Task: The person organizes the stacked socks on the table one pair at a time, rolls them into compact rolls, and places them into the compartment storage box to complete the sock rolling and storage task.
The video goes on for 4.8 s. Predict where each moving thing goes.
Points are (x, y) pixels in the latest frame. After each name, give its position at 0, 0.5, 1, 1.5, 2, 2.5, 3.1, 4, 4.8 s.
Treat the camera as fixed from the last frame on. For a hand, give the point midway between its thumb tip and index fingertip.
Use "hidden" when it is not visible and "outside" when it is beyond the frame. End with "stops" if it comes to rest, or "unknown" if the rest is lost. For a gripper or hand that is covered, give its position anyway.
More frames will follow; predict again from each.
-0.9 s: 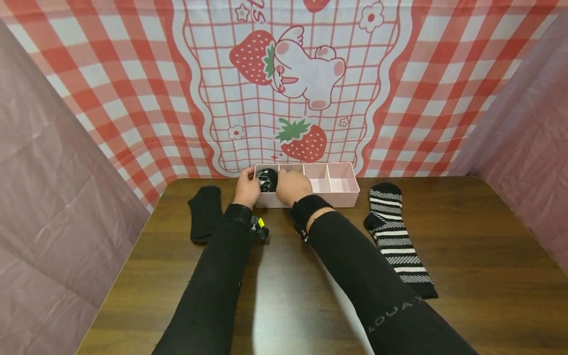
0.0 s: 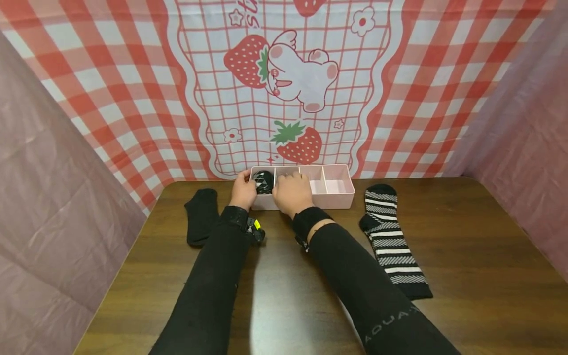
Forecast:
pair of plain black ankle socks: (201, 217) (201, 217) (201, 217) (201, 217) (201, 217) (201, 217) (203, 220) (217, 237) (251, 268)
left hand: (258, 174) (257, 174) (258, 174) (258, 173) (239, 174) (213, 202) (211, 213) (223, 226) (257, 259)
right hand: (286, 185) (283, 186) (283, 187) (282, 187) (249, 209) (218, 246) (215, 252) (227, 277) (262, 320)

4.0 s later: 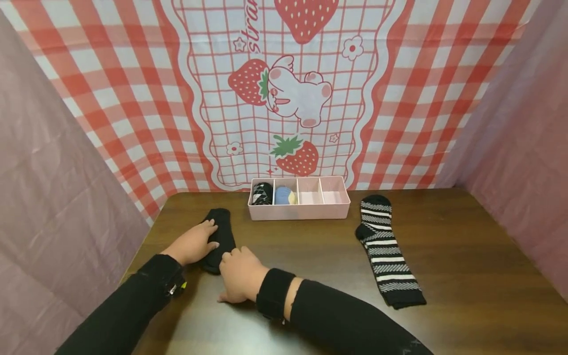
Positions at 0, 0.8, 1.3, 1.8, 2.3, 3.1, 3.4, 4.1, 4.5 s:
pair of plain black ankle socks: (219, 240) (250, 268) (277, 278) (292, 280) (291, 279) stops
left hand: (225, 234) (256, 265) (283, 276) (296, 278) (294, 296) (297, 312) (294, 306) (296, 303) (297, 310)
right hand: (228, 282) (261, 324) (288, 328) (307, 322) (307, 315) (305, 311) (303, 310) (303, 303) (305, 299)

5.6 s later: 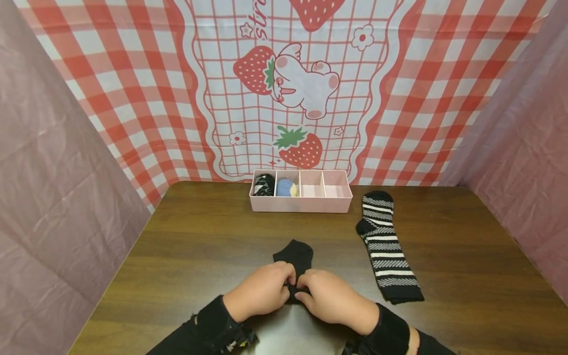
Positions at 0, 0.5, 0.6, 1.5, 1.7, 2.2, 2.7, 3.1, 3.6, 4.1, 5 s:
pair of plain black ankle socks: (296, 268) (295, 268) (295, 268) (296, 269) (297, 273) (297, 275) (297, 277) (297, 277) (296, 277) (296, 278) (296, 282)

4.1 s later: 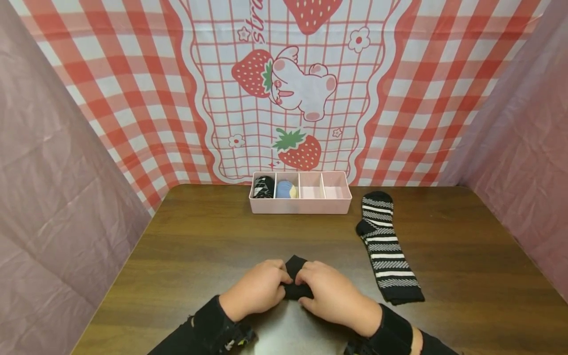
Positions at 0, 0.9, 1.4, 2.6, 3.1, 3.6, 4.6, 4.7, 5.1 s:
right hand: (304, 292) (304, 285) (305, 287) (303, 288) (303, 289) (303, 285) (302, 274) (303, 273) (309, 280)

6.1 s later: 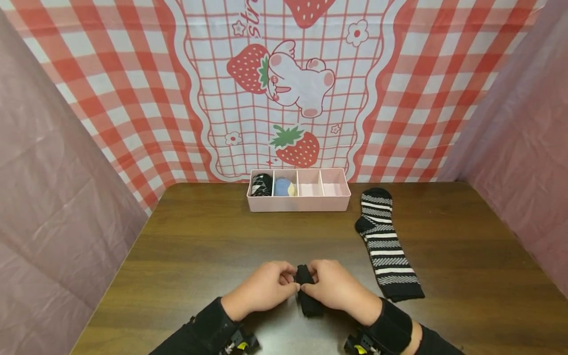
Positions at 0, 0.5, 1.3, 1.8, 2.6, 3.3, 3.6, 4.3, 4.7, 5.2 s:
pair of plain black ankle socks: (307, 291) (308, 292) (307, 290) (308, 291) (318, 229) (311, 177) (304, 178) hidden hidden (308, 189)
left hand: (303, 279) (267, 195) (256, 175) (256, 176) (256, 176) (256, 177) (256, 177) (256, 176) (256, 176) (306, 168)
right hand: (308, 283) (309, 282) (308, 281) (309, 282) (318, 226) (318, 168) (312, 171) (310, 186) (311, 191) (329, 211)

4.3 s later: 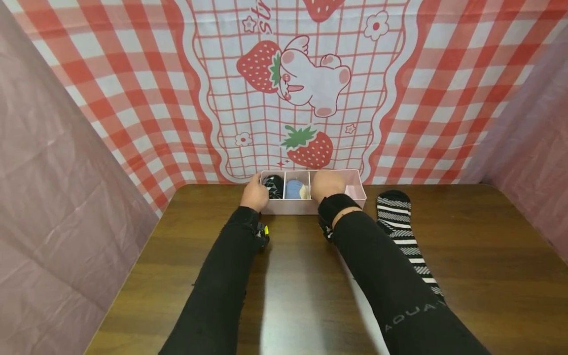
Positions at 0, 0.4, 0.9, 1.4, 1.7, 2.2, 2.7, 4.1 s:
pair of black and white striped socks: (406, 243) (406, 243) (406, 243) (406, 243) (406, 243) (437, 276) (442, 292) (348, 319)
left hand: (266, 177) (267, 178) (319, 171) (416, 278) (418, 297) (414, 298) (407, 311) (346, 353)
right hand: (323, 188) (324, 193) (344, 216) (398, 224) (400, 228) (400, 230) (401, 239) (342, 262)

